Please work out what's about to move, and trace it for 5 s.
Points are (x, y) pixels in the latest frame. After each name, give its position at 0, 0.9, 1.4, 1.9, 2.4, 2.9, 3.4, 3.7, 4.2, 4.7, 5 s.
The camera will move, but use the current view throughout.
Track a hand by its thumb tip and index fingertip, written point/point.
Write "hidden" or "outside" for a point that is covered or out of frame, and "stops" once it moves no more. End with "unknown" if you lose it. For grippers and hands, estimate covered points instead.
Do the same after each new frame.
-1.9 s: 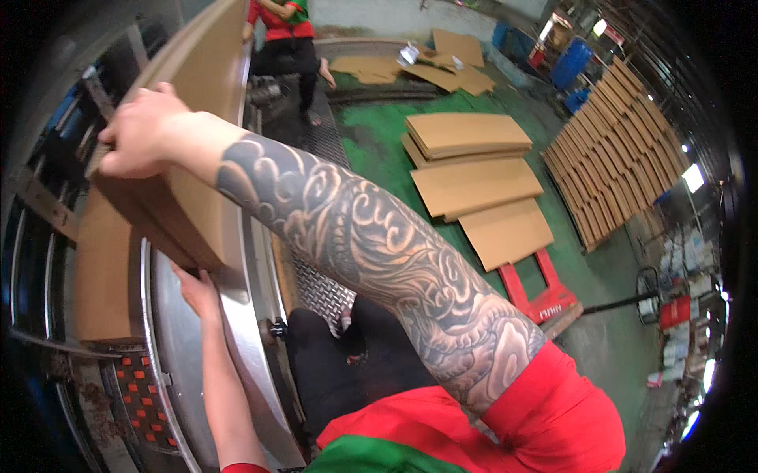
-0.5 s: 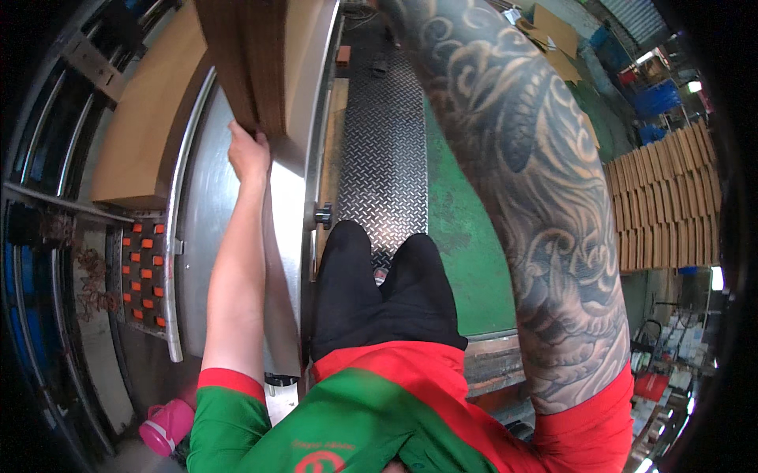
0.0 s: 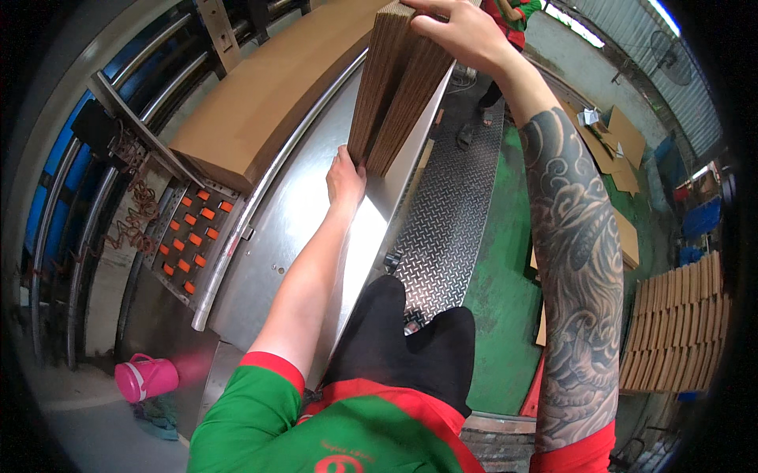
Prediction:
bundle of brown cardboard sheets: (379, 73) (384, 64) (377, 60) (339, 51) (333, 63) (335, 60) (298, 74) (303, 72) (282, 69) (279, 75) (278, 77)
bundle of brown cardboard sheets: (415, 80) (427, 75) (434, 80) (429, 78) (436, 79) (440, 79) (445, 71) (450, 81) (451, 81) (443, 82) (438, 83)
left hand: (360, 163)/(348, 150) (361, 159)/(348, 149) (359, 162)/(345, 151) (358, 154)/(335, 150) (332, 138)/(331, 141) (310, 143)/(310, 146) (266, 163)/(270, 165) (275, 164)/(275, 166) (218, 156)/(220, 157) (213, 155)/(203, 161) (252, 166)/(228, 149)
right hand: (421, 20)/outside (409, 31)/outside (406, 28)/outside (411, 28)/(407, 5) (424, 38)/(414, 29) (428, 39)/(421, 30) (428, 38)/(426, 25) (443, 47)/(440, 32) (441, 41)/(438, 31) (453, 49)/(450, 34) (451, 55)/(449, 42)

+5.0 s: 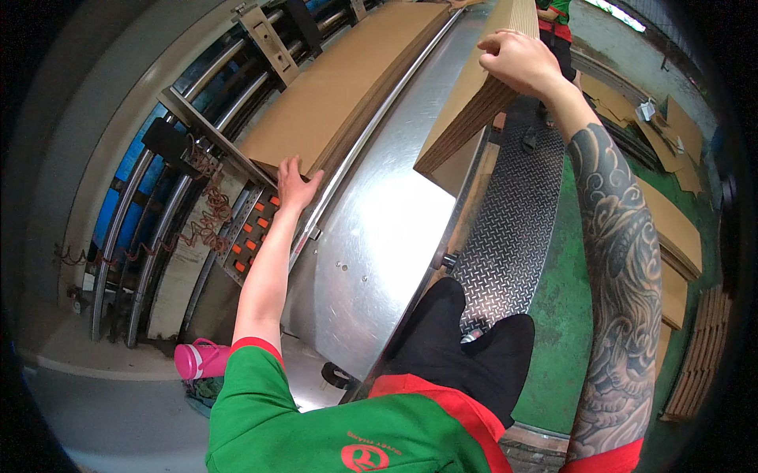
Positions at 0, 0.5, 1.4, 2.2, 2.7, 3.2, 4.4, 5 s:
bundle of brown cardboard sheets: (335, 89) (322, 82) (321, 90) (288, 151) stops
bundle of brown cardboard sheets: (480, 83) (444, 64) (428, 69) (477, 33) (484, 38) (468, 64) (418, 80) (429, 88)
left hand: (318, 171)/(295, 156) (320, 161)/(306, 146) (322, 163)/(309, 144) (437, 112)/(411, 102) (430, 121)/(400, 103) (390, 156)/(355, 144) (385, 166)/(347, 166) (399, 173)/(363, 170)
right hand: (486, 54)/(483, 42) (418, 27)/(426, 26) (410, 31)/(424, 30) (512, 154)/(529, 133) (516, 407)/(532, 400) (507, 411)/(520, 405) (510, 416)/(514, 411) (511, 417)/(515, 412)

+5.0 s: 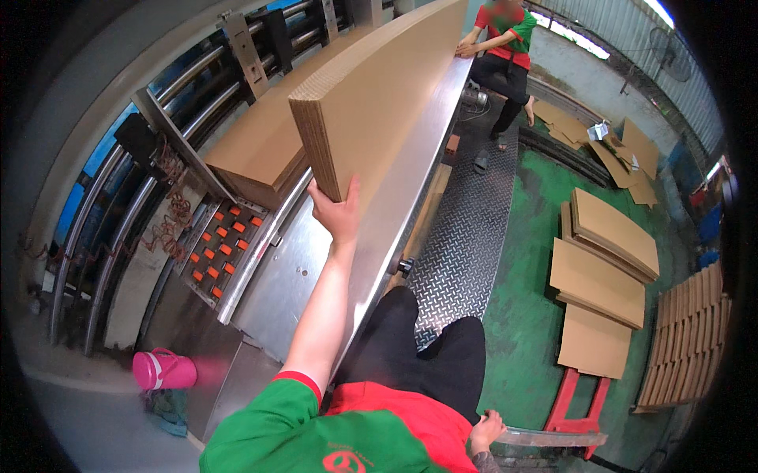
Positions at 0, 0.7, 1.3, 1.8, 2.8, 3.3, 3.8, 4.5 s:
bundle of brown cardboard sheets: (385, 101) (378, 109) (403, 98) (407, 84) (396, 84) stops
left hand: (355, 176)/(322, 173) (339, 173)/(303, 177) (332, 170)/(295, 175) (318, 157)/(277, 152) (323, 154)/(284, 146) (333, 174)/(295, 174) (336, 176)/(303, 174) (337, 174)/(295, 174)
right hand: (483, 418)/(487, 413) (481, 418)/(485, 413) (478, 418)/(480, 416) (473, 414)/(476, 414) (468, 416)/(472, 416) stops

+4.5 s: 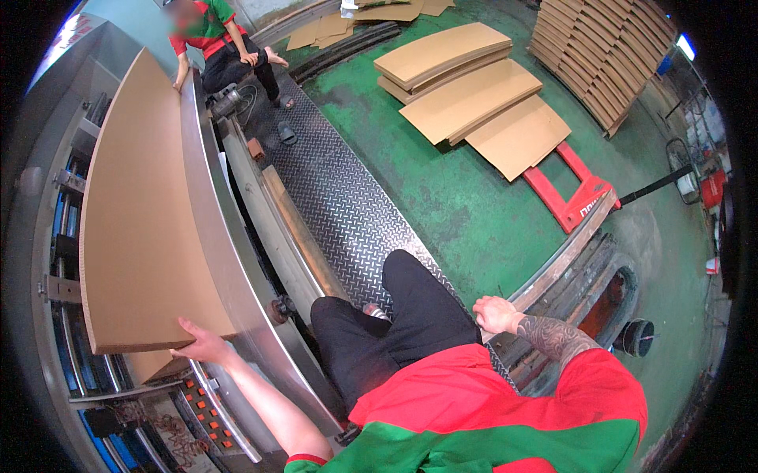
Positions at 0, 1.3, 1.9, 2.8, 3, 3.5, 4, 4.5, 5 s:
bundle of brown cardboard sheets: (140, 213) (137, 218) (138, 222) (143, 243) (146, 245) (140, 236) (138, 251) (146, 260) (143, 250)
left hand: (180, 317)/(169, 345) (175, 321)/(166, 342) (175, 322)/(167, 344) (182, 322)/(172, 344) (206, 320)/(193, 340) (227, 317)/(214, 331) (225, 316)/(215, 332) (210, 317)/(216, 321) (194, 325)/(198, 319)

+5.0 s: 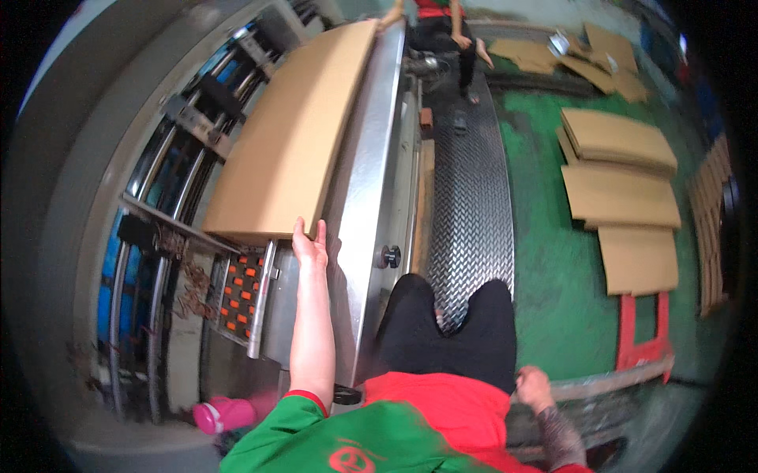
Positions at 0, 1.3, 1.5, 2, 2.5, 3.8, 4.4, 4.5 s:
bundle of brown cardboard sheets: (296, 130) (314, 129) (311, 125) (311, 120) (301, 118) (270, 139) (267, 148) (267, 145)
left hand: (297, 217)/(302, 216) (296, 210)/(303, 208) (289, 206)/(298, 206) (266, 208)/(274, 210) (261, 213)/(268, 218) (262, 217)/(240, 202) stops

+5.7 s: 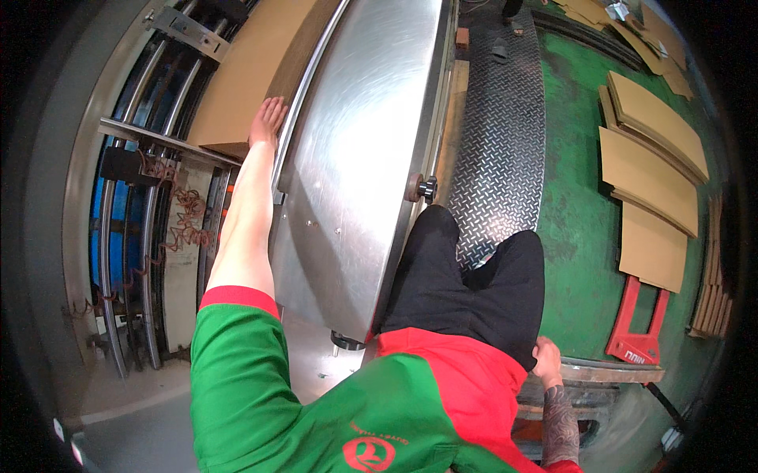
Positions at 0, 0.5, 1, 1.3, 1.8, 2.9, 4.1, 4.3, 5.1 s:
left hand: (276, 130)/(286, 106) (278, 132)/(286, 111) (274, 132)/(285, 109) (277, 134)/(288, 110) (275, 132)/(285, 109) (380, 202)/(375, 189) (497, 273)/(491, 269) (498, 271)/(491, 272) (493, 266)/(487, 266)

